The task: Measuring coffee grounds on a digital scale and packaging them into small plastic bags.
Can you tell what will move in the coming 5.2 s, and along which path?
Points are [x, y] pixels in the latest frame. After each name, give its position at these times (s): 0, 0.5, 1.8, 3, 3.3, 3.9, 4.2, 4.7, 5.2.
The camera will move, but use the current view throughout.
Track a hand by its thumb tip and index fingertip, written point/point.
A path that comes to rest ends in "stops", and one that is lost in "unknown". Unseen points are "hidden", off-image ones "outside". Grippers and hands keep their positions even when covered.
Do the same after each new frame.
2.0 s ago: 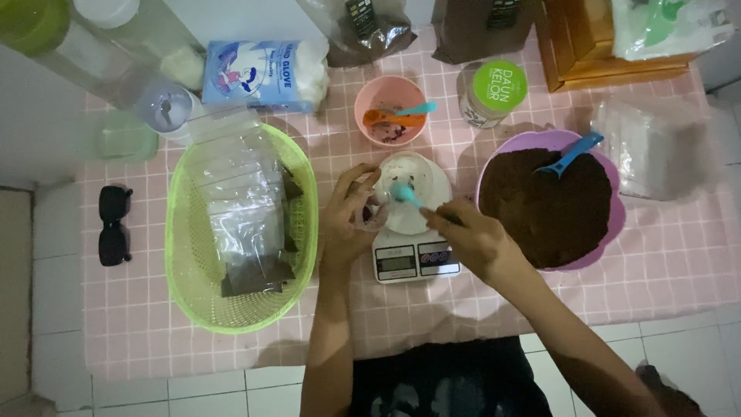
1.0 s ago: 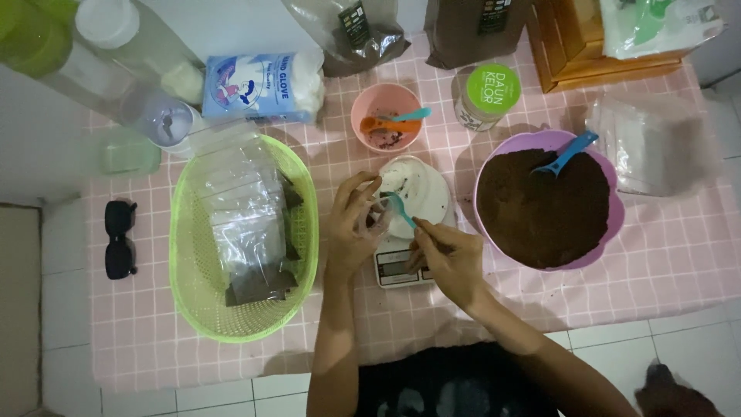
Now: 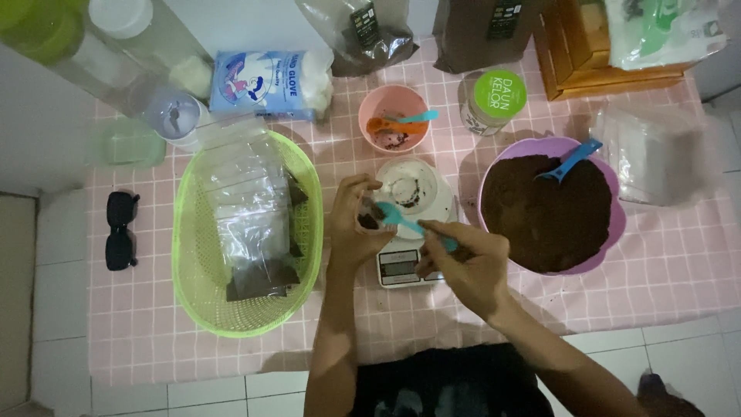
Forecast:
small turquoise plastic spoon: [415, 227] [400, 213] [514, 160] [556, 141] stops
clear plastic cup: [405, 186] [405, 186] [405, 186] [405, 186] [405, 186] [405, 186] [399, 186] [511, 173] [595, 171]
small clear zip bag with coffee grounds: [372, 215] [369, 215] [364, 206] [366, 209] [368, 212] [364, 209] [364, 212] [371, 217] [434, 220]
left hand: [397, 219]/[381, 185] [397, 212]/[379, 189] [389, 207]/[367, 177] [386, 208]/[367, 177] [390, 211]/[371, 180] [388, 208]/[368, 178] [389, 211]/[367, 183] [396, 215]/[379, 187] [460, 222]/[456, 187]
right hand: [418, 238]/[413, 225] [398, 216]/[395, 207] [529, 147]/[516, 166] [586, 144]/[613, 127] [578, 144]/[598, 131] [431, 210]/[438, 162] [392, 224]/[403, 146] [489, 220]/[518, 128] [564, 208]/[624, 125]

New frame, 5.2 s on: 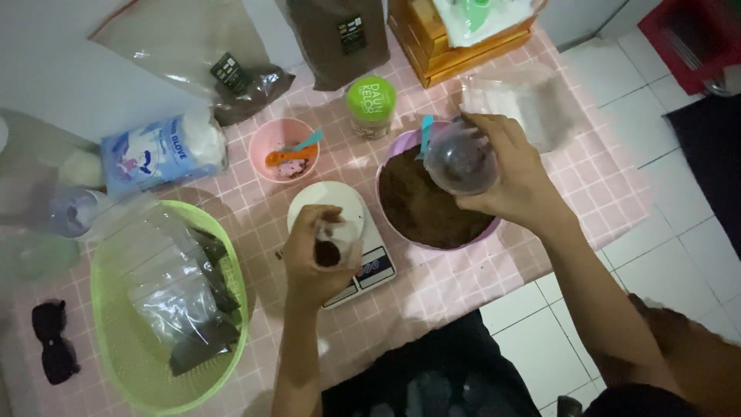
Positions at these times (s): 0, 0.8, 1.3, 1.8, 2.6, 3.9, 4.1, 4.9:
clear plastic cup: [460, 159] [441, 150] [428, 132] [428, 128] [435, 122] [447, 115] [448, 115] [476, 111]
small clear zip bag with coffee grounds: [332, 246] [414, 178] [409, 166] [405, 161] [414, 153] [431, 148] [433, 148] [422, 153]
left hand: [360, 239]/[341, 210] [433, 188]/[412, 160] [433, 177]/[406, 147] [432, 169]/[403, 143] [440, 159]/[415, 130] [463, 155]/[409, 102] [460, 154]/[409, 102] [446, 163]/[404, 112]
right hand: [450, 198]/[465, 114] [442, 162]/[442, 127] [430, 131]/[414, 108] [426, 134]/[410, 130] [456, 122]/[413, 134] [468, 125]/[437, 134] [458, 132]/[458, 135] [451, 148]/[500, 49]

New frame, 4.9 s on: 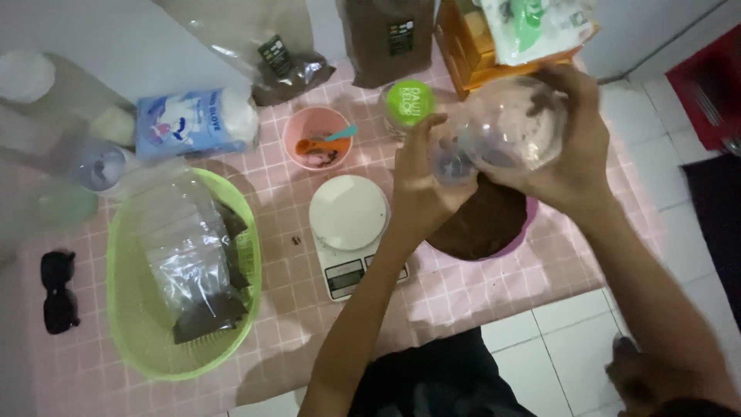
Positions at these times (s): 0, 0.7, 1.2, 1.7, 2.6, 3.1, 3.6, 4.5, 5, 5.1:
clear plastic cup: [512, 125] [342, 213] [350, 210] stops
small clear zip bag with coffee grounds: [452, 159] [291, 261] [282, 271] [299, 283] [232, 327] [191, 324] [192, 325] [188, 294] [201, 287] [206, 285]
left hand: [472, 172]/[441, 116] [311, 265]/[264, 228] [302, 263]/[261, 243] [307, 273]/[270, 247] [262, 311]/[226, 280] [169, 336]/[112, 325] [165, 333]/[116, 322] [188, 295]/[167, 301] [189, 282]/[175, 295] [185, 281]/[175, 296]
right hand: [480, 158]/[546, 67] [340, 245]/[346, 172] [341, 264]/[339, 204] [342, 278]/[340, 278] [269, 305]/[271, 281] [217, 301]/[226, 271] [219, 300]/[230, 269] [205, 283]/[190, 240] [224, 335]/[217, 323] [215, 333]/[211, 314]

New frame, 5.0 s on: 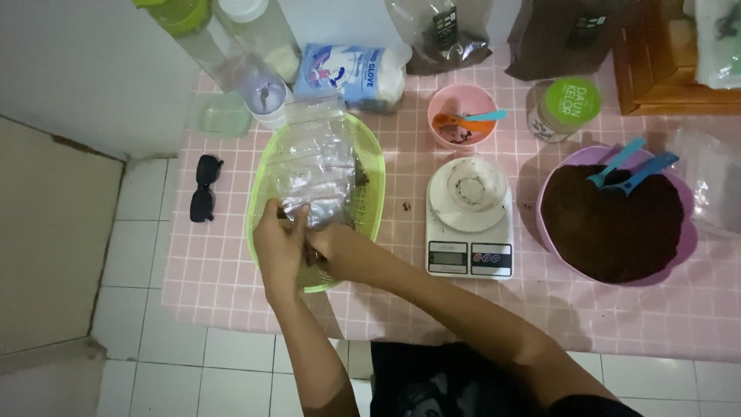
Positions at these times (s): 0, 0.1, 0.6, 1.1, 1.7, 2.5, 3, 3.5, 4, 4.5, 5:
blue measuring scoop: [643, 173] [643, 173] [643, 173] [643, 173] [636, 179] [647, 200] [660, 208] [655, 206] [642, 212] [626, 221] [659, 212]
left hand: [308, 207]/[291, 215] [304, 204]/[290, 216] [299, 207]/[288, 203] [447, 194]/[445, 182] [406, 148]/[409, 147] [387, 156]/[394, 154] [400, 159]/[399, 156] [401, 158]/[402, 158] [400, 155]/[404, 158] stops
right hand: [317, 265]/[312, 252] [306, 261]/[306, 244] [321, 244]/[316, 220] [659, 153]/[701, 128] [660, 164]/[679, 145] [647, 220]/[649, 198] [657, 237]/[660, 209] [666, 236]/[669, 218] [634, 227]/[641, 209] [602, 229]/[607, 222] [673, 201]/[666, 199]

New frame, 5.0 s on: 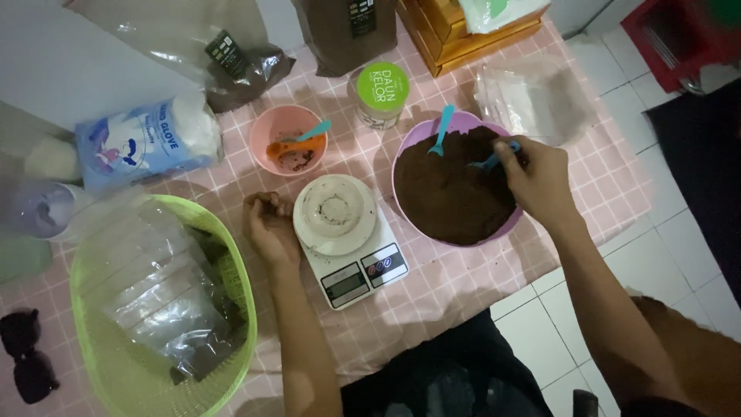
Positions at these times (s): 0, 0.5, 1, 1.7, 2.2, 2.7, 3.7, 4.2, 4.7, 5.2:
blue measuring scoop: [493, 159] [501, 158] [461, 162] [344, 210] [336, 211] [433, 174] [473, 195] [478, 191] [499, 173] [427, 178]
left hand: [258, 198]/[263, 200] [259, 198]/[265, 199] [251, 202]/[255, 199] [241, 214]/[252, 206] [243, 211]/[251, 206] [235, 219]/[250, 203] [235, 211]/[250, 203] [238, 211]/[247, 204] [241, 212]/[250, 202] [244, 211]/[251, 203]
right hand: [497, 147]/[493, 147] [525, 130]/[518, 149] [482, 136]/[482, 162] [351, 218]/[342, 203] [351, 239]/[337, 224] [475, 158]/[463, 165] [469, 209]/[466, 199] [486, 179]/[485, 180] [530, 143]/[520, 155] [458, 143]/[447, 158]

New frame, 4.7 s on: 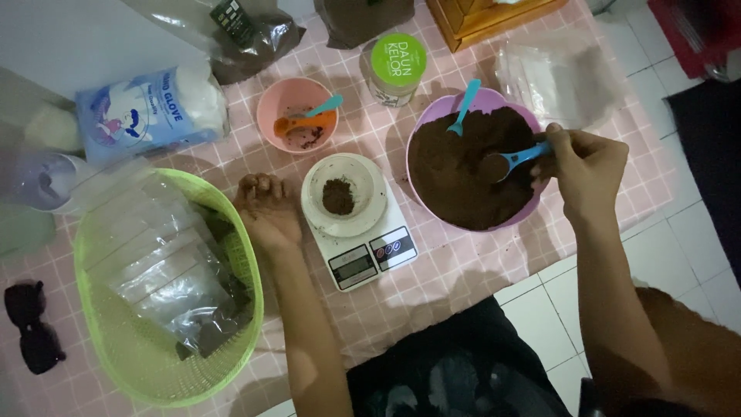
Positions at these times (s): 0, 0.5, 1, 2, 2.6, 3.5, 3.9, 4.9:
blue measuring scoop: [516, 159] [441, 163] [336, 197] [334, 204] [350, 188] [338, 192] [353, 186] [506, 166]
left hand: [242, 192]/[252, 182] [246, 191]/[254, 183] [244, 192]/[256, 185] [245, 195]/[260, 187] [249, 193]/[260, 186] [249, 193]/[263, 185] [253, 187]/[264, 185] [260, 185]/[268, 183]
right hand: [553, 127]/[541, 140] [478, 126]/[465, 141] [354, 222]/[350, 227] [354, 205]/[348, 199] [364, 193]/[361, 188] [359, 204]/[353, 196] [374, 188]/[372, 188] [529, 146]/[535, 137]

